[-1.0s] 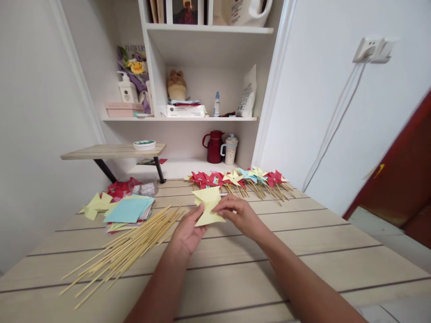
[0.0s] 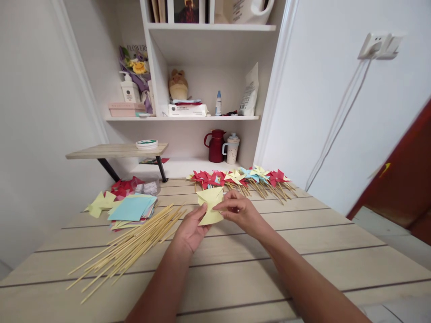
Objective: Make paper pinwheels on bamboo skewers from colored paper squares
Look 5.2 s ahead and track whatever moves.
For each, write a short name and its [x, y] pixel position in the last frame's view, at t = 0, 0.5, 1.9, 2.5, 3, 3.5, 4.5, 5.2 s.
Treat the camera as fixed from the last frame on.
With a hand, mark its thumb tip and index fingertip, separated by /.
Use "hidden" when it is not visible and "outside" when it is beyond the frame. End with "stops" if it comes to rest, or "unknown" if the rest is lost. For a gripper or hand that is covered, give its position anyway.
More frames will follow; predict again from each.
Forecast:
left hand: [209, 204]/[210, 202] [213, 204]/[212, 206] [208, 202]/[205, 200] [209, 202]/[206, 200] [212, 204]/[209, 202] [210, 204]/[208, 201] [219, 205]/[216, 200] [210, 203]/[205, 199]
right hand: [218, 212]/[214, 209] [218, 210]/[221, 213] [225, 201]/[224, 203] [219, 212]/[213, 213] [216, 211]/[216, 212] [213, 213]/[215, 214] [217, 207]/[223, 213] [227, 196]/[224, 193]

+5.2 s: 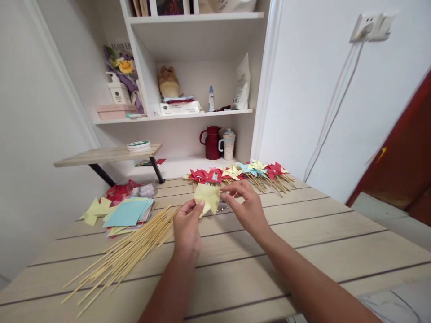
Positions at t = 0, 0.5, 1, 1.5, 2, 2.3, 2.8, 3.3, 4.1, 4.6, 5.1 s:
yellow paper pinwheel: [207, 198] [216, 201] [218, 197] [223, 194] [222, 194] [224, 193] [222, 199] [218, 199] [218, 204] [216, 207] [216, 211]
left hand: [206, 202]/[201, 199] [218, 206]/[213, 201] [200, 195]/[200, 191] [212, 202]/[203, 193] [205, 201]/[206, 192] [211, 204]/[214, 194] [218, 208]/[218, 211] [215, 206]/[214, 213] [199, 195]/[192, 186] [218, 213]/[220, 211] [217, 211]/[217, 214]
right hand: [223, 194]/[220, 191] [216, 206]/[218, 198] [217, 202]/[216, 199] [221, 197]/[219, 192] [222, 196]/[219, 192] [226, 194]/[222, 189] [222, 202]/[219, 198] [221, 198]/[216, 206] [219, 206]/[217, 207] [220, 211]/[221, 213] [219, 214]/[220, 214]

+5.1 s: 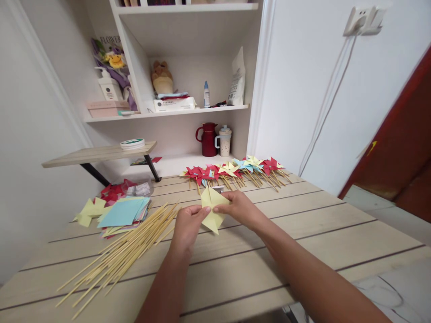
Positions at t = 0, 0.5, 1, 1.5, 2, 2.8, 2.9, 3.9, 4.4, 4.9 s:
yellow paper pinwheel: [212, 208] [214, 207] [222, 194] [218, 197] [217, 198] [215, 201] [215, 201] [218, 195] [213, 200] [211, 201]
left hand: [213, 208]/[213, 210] [209, 203]/[210, 203] [212, 204]/[216, 203] [211, 202]/[211, 205] [211, 202]/[212, 206] [214, 206]/[214, 214] [214, 206]/[214, 214] [191, 192]/[176, 187] [212, 201]/[211, 198] [212, 201]/[209, 200]
right hand: [215, 210]/[216, 210] [214, 207]/[214, 207] [223, 192]/[222, 194] [220, 200]/[219, 200] [218, 200]/[217, 200] [215, 203]/[215, 206] [215, 201]/[216, 207] [218, 192]/[216, 194] [213, 197]/[212, 199] [215, 192]/[212, 201]

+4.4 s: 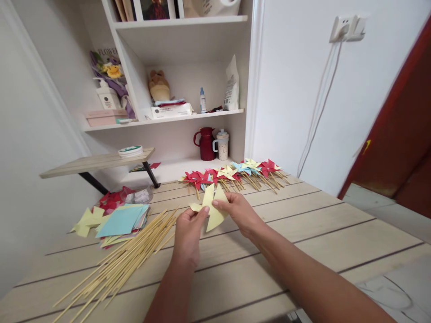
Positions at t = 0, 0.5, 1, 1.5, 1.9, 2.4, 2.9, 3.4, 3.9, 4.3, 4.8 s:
yellow paper pinwheel: [211, 205] [209, 207] [212, 210] [213, 213] [211, 213] [212, 209] [209, 213] [203, 214] [199, 213] [199, 211] [202, 212]
left hand: [210, 206]/[209, 204] [210, 207]/[207, 205] [213, 209]/[211, 212] [212, 214]/[212, 212] [209, 215]/[207, 212] [200, 204]/[202, 205] [211, 211]/[210, 210] [202, 209]/[202, 210] [197, 209]/[199, 208] [200, 208]/[201, 207] [203, 209]/[204, 208]
right hand: [211, 203]/[210, 204] [212, 197]/[210, 206] [213, 198]/[212, 203] [212, 200]/[214, 206] [212, 202]/[211, 207] [213, 205]/[212, 204] [209, 208]/[209, 206] [216, 196]/[215, 193] [210, 212]/[206, 205] [207, 219]/[207, 217] [207, 215]/[210, 219]

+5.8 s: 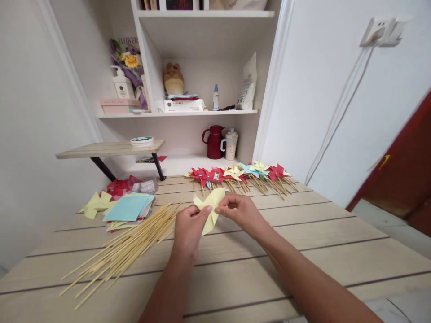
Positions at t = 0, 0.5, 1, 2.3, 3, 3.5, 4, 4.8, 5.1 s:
left hand: [214, 206]/[212, 207] [211, 207]/[213, 210] [211, 213]/[222, 212] [213, 202]/[211, 200] [211, 204]/[209, 203] [204, 206]/[202, 205] [208, 206]/[207, 205] [211, 206]/[210, 205] [213, 206]/[211, 205]
right hand: [215, 209]/[221, 213] [218, 204]/[223, 178] [216, 210]/[216, 212] [219, 202]/[224, 207] [223, 194]/[221, 196] [218, 212]/[214, 210] [215, 211]/[216, 214] stops

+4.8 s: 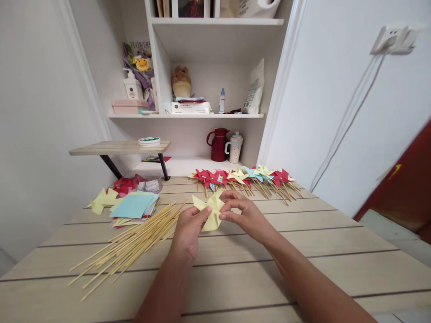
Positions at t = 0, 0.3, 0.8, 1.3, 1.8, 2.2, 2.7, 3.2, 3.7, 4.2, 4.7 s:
yellow paper pinwheel: [211, 210] [213, 210] [214, 211] [215, 210] [207, 202] [214, 203] [215, 204] [217, 205] [215, 208] stops
right hand: [218, 215]/[221, 218] [219, 213]/[223, 216] [219, 212]/[224, 216] [219, 212]/[225, 218] [224, 199]/[226, 185] [221, 208]/[216, 195] [219, 208]/[214, 201] [222, 207]/[221, 207] stops

